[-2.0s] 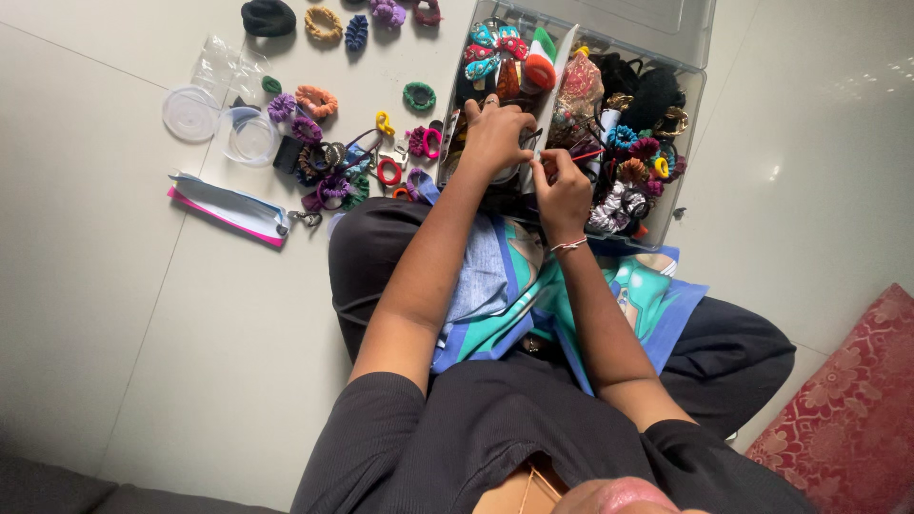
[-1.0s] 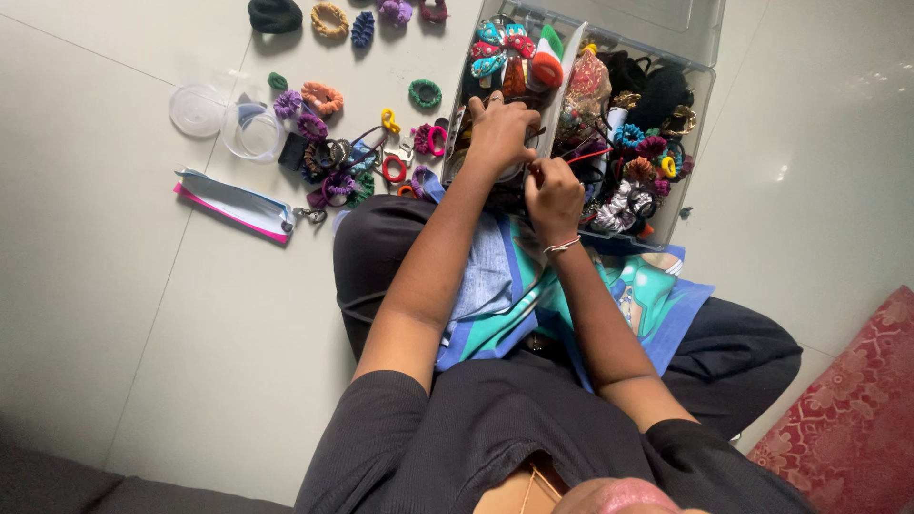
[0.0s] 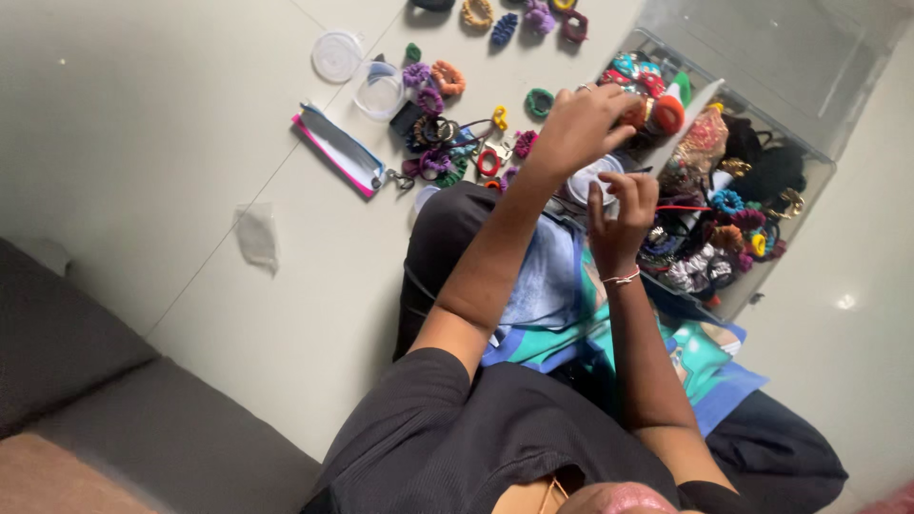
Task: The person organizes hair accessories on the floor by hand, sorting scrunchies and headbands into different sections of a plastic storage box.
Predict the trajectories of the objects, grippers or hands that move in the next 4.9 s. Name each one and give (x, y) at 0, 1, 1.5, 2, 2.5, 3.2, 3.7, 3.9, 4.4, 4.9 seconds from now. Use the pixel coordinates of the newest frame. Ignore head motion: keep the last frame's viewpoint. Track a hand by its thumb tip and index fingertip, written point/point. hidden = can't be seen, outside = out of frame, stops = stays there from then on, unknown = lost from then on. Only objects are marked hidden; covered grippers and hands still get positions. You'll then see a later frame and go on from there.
tangled bunch of purple and dark hair ties: (441, 150) (499, 106) (724, 205) (698, 216) (692, 228) (668, 225) stops
thin maroon hair tie: hidden hidden hidden hidden (714, 211) (735, 216) (676, 190) (646, 233) (686, 230) (721, 227)
left hand: (631, 133)/(634, 108) (461, 95)/(454, 76) (674, 208)/(692, 197) (679, 215)/(684, 209) (679, 219)/(695, 197) (724, 203)/(711, 210) (709, 150)/(673, 170) (715, 184)/(687, 184) (734, 263)/(740, 232) (706, 240)/(718, 240)
right hand: (593, 183)/(602, 176) (499, 126)/(494, 106) (721, 213)/(733, 196) (732, 231)/(743, 214) (799, 238)/(808, 222) (849, 236)/(849, 227) (730, 214)/(698, 190) (668, 179)/(638, 167) (745, 197)/(726, 193) (739, 205)/(726, 215)

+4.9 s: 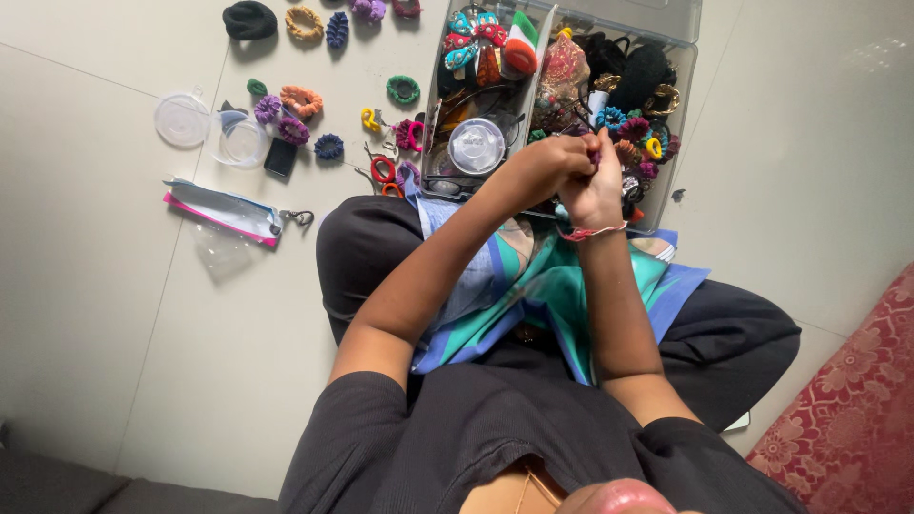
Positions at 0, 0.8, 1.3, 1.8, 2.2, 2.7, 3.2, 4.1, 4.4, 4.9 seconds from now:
thin maroon hair tie: (593, 156) (563, 20) hidden hidden hidden hidden hidden hidden hidden hidden
white plastic box divider: (536, 81) (531, 71) (528, 67) (525, 65) (509, 67) stops
green scrunchie: (403, 90) (403, 90) (403, 90) (403, 90) (403, 90) (388, 86) (360, 81) (284, 67) stops
red hair tie: (383, 168) (383, 168) (383, 168) (383, 168) (383, 168) (383, 168) hidden hidden (291, 152) (288, 154)
left hand: (579, 175)/(588, 170) (531, 128)/(534, 108) (525, 127)/(522, 102) (526, 126)/(523, 101) (473, 87)/(471, 80) (341, 104)/(318, 94) (336, 95)/(306, 93) (323, 103)/(295, 98) (337, 104)/(309, 99) (379, 120)/(385, 124)
right hand: (607, 126)/(596, 141) (568, 24)/(564, 13) (552, 27)/(549, 28) (556, 35)/(544, 29) (527, 16)/(511, 12) (411, 148)/(378, 93) (345, 129)/(331, 97) (435, 112)/(428, 88) (426, 88)/(427, 92) (437, 85)/(434, 81)

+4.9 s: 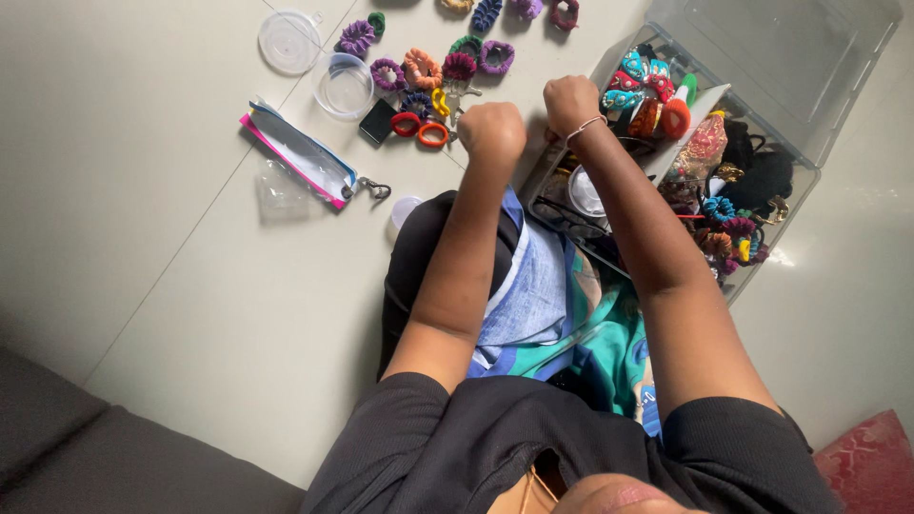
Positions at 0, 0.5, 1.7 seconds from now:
left hand: (507, 128)/(508, 134) (528, 144)/(526, 146) (552, 189)/(533, 208)
right hand: (559, 110)/(558, 104) (551, 123)/(551, 127) (552, 115)/(552, 116)

